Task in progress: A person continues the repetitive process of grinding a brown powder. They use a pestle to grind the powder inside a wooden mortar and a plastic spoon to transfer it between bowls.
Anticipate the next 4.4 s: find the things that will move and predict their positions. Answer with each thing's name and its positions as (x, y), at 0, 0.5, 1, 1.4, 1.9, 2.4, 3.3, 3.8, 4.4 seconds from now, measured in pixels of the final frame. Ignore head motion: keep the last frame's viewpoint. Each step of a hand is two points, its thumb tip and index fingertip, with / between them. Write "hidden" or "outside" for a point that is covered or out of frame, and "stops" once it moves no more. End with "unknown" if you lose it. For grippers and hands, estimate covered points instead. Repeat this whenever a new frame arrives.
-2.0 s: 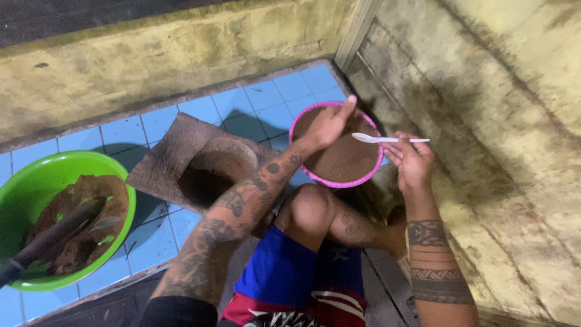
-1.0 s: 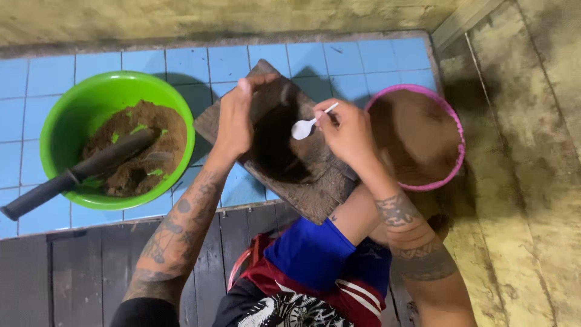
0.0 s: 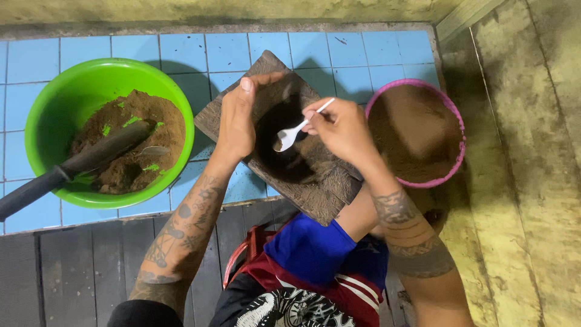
white plastic spoon: (303, 124) (332, 111) (440, 113) (505, 134) (492, 136) (489, 133) (483, 136) (503, 133) (338, 116)
left hand: (244, 81)/(282, 76) (249, 69)/(287, 73) (436, 59)/(445, 80) (473, 69)/(482, 81) (475, 72)/(476, 79) (486, 72)/(481, 80) (495, 78)/(484, 85) (489, 77)/(469, 84) (303, 65)/(325, 69)
right hand: (310, 117)/(303, 113) (350, 100)/(344, 96) (468, 109)/(458, 106) (525, 142)/(523, 135) (511, 144)/(506, 139) (507, 143)/(498, 136) (497, 145)/(493, 138) (524, 140)/(517, 139) (356, 108)/(347, 106)

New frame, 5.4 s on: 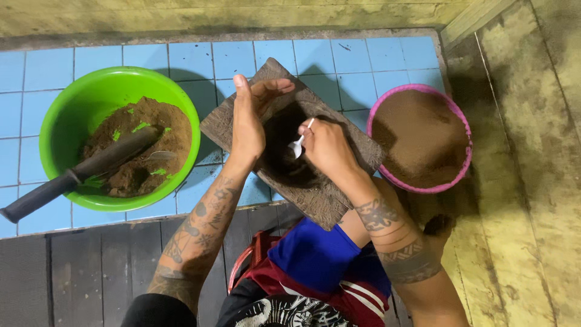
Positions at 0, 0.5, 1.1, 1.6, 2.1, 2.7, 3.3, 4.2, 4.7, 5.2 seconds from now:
white plastic spoon: (302, 138) (315, 134) (372, 115) (510, 121) (506, 136) (499, 131) (495, 134) (498, 123) (311, 116) (287, 129)
left hand: (234, 77)/(290, 81) (238, 79)/(293, 80) (295, 73)/(343, 80) (456, 48)/(477, 76) (483, 67)/(490, 79) (484, 69)/(488, 79) (487, 70)/(492, 84) (479, 31)/(480, 59) (277, 79)/(316, 78) (269, 86)/(305, 72)
right hand: (303, 126)/(301, 132) (334, 115)/(323, 121) (404, 101)/(386, 105) (552, 117)/(529, 118) (535, 142)/(517, 137) (524, 141)/(511, 132) (517, 142)/(504, 133) (525, 127)/(514, 125) (314, 106)/(310, 106) (290, 137)/(293, 137)

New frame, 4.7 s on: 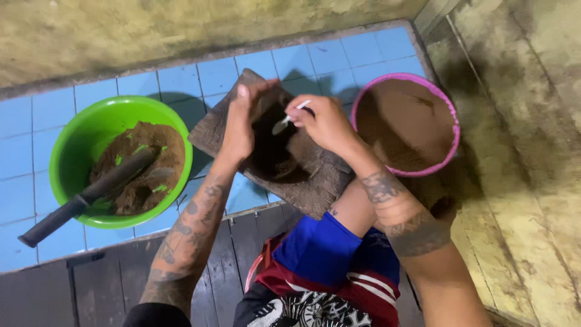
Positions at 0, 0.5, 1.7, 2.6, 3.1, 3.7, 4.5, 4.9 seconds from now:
white plastic spoon: (289, 118) (271, 133) (304, 109) (403, 100) (481, 116) (472, 110) (474, 103) (469, 105)
left hand: (243, 88)/(283, 82) (235, 95)/(272, 78) (211, 101)/(257, 72) (348, 43)/(382, 60) (456, 65)/(465, 96) (441, 58)/(427, 64) (445, 55)/(442, 69) (442, 56)/(440, 70)
right hand: (290, 109)/(286, 109) (274, 141)/(279, 141) (312, 93)/(309, 101) (425, 85)/(415, 91) (501, 115)/(500, 115) (493, 110)/(480, 107) (495, 107)/(483, 102) (488, 109)/(478, 103)

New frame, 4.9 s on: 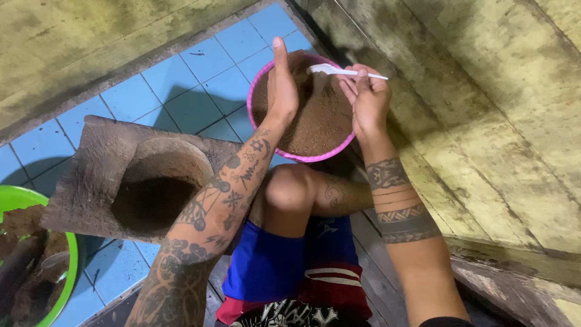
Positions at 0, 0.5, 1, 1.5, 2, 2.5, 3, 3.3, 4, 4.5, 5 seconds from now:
white plastic spoon: (346, 72) (347, 76) (352, 69) (159, 160) (172, 185) (175, 158) (199, 128) (224, 108) (354, 71) stops
left hand: (274, 42)/(298, 49) (267, 38)/(302, 40) (188, 35)/(251, 32) (43, 172)/(98, 139) (55, 174)/(109, 136) (37, 181)/(102, 138) (33, 152)/(115, 121) (68, 122)/(162, 97) (257, 45)/(299, 49) (257, 40)/(300, 44) (264, 40)/(307, 47)
right hand: (362, 71)/(353, 67) (363, 75)/(355, 72) (386, 64)/(367, 65) (156, 148)/(153, 156) (160, 170)/(169, 170) (178, 133)/(174, 145) (211, 98)/(203, 111) (238, 78)/(230, 95) (381, 57)/(367, 63) (375, 69)/(362, 70) (376, 68)/(364, 68)

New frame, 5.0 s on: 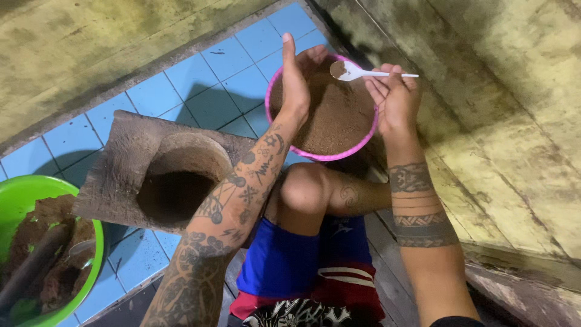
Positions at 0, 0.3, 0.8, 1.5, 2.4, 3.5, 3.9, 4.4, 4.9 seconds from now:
white plastic spoon: (370, 74) (372, 73) (374, 73) (372, 75) (215, 175) (184, 179) (183, 185) (195, 172) (193, 164)
left hand: (284, 38)/(326, 45) (287, 38)/(325, 46) (288, 38)/(319, 38) (302, 37)/(311, 38) (80, 145)/(100, 117) (52, 153)/(95, 120) (68, 150)/(110, 122) (75, 148)/(110, 123) (62, 161)/(112, 124)
right hand: (395, 67)/(383, 67) (397, 67)/(383, 68) (397, 68)/(385, 66) (387, 77)/(385, 70) (222, 175)/(218, 179) (177, 185)/(185, 188) (173, 191)/(191, 196) (186, 172)/(192, 177) (192, 150)/(190, 154)

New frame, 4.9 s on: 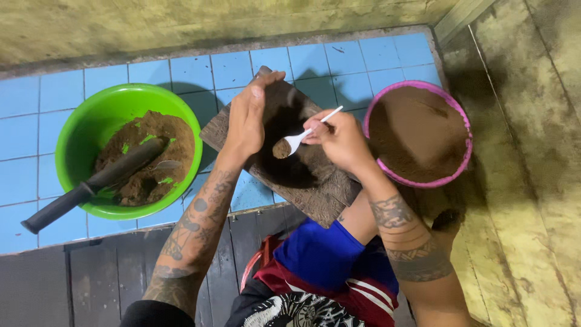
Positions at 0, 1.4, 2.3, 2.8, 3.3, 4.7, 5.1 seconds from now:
white plastic spoon: (306, 134) (495, 112) (484, 121) (480, 122) (500, 128) (296, 138) (309, 132)
left hand: (253, 86)/(281, 73) (441, 61)/(452, 65) (470, 68)/(469, 80) (470, 68)/(469, 78) (467, 41)/(476, 49) (260, 78)/(289, 64) (245, 80)/(288, 69)
right hand: (313, 121)/(307, 124) (512, 117)/(510, 113) (497, 122)/(493, 117) (489, 126)/(487, 121) (522, 131)/(509, 128) (303, 133)/(292, 129) (313, 122)/(307, 122)

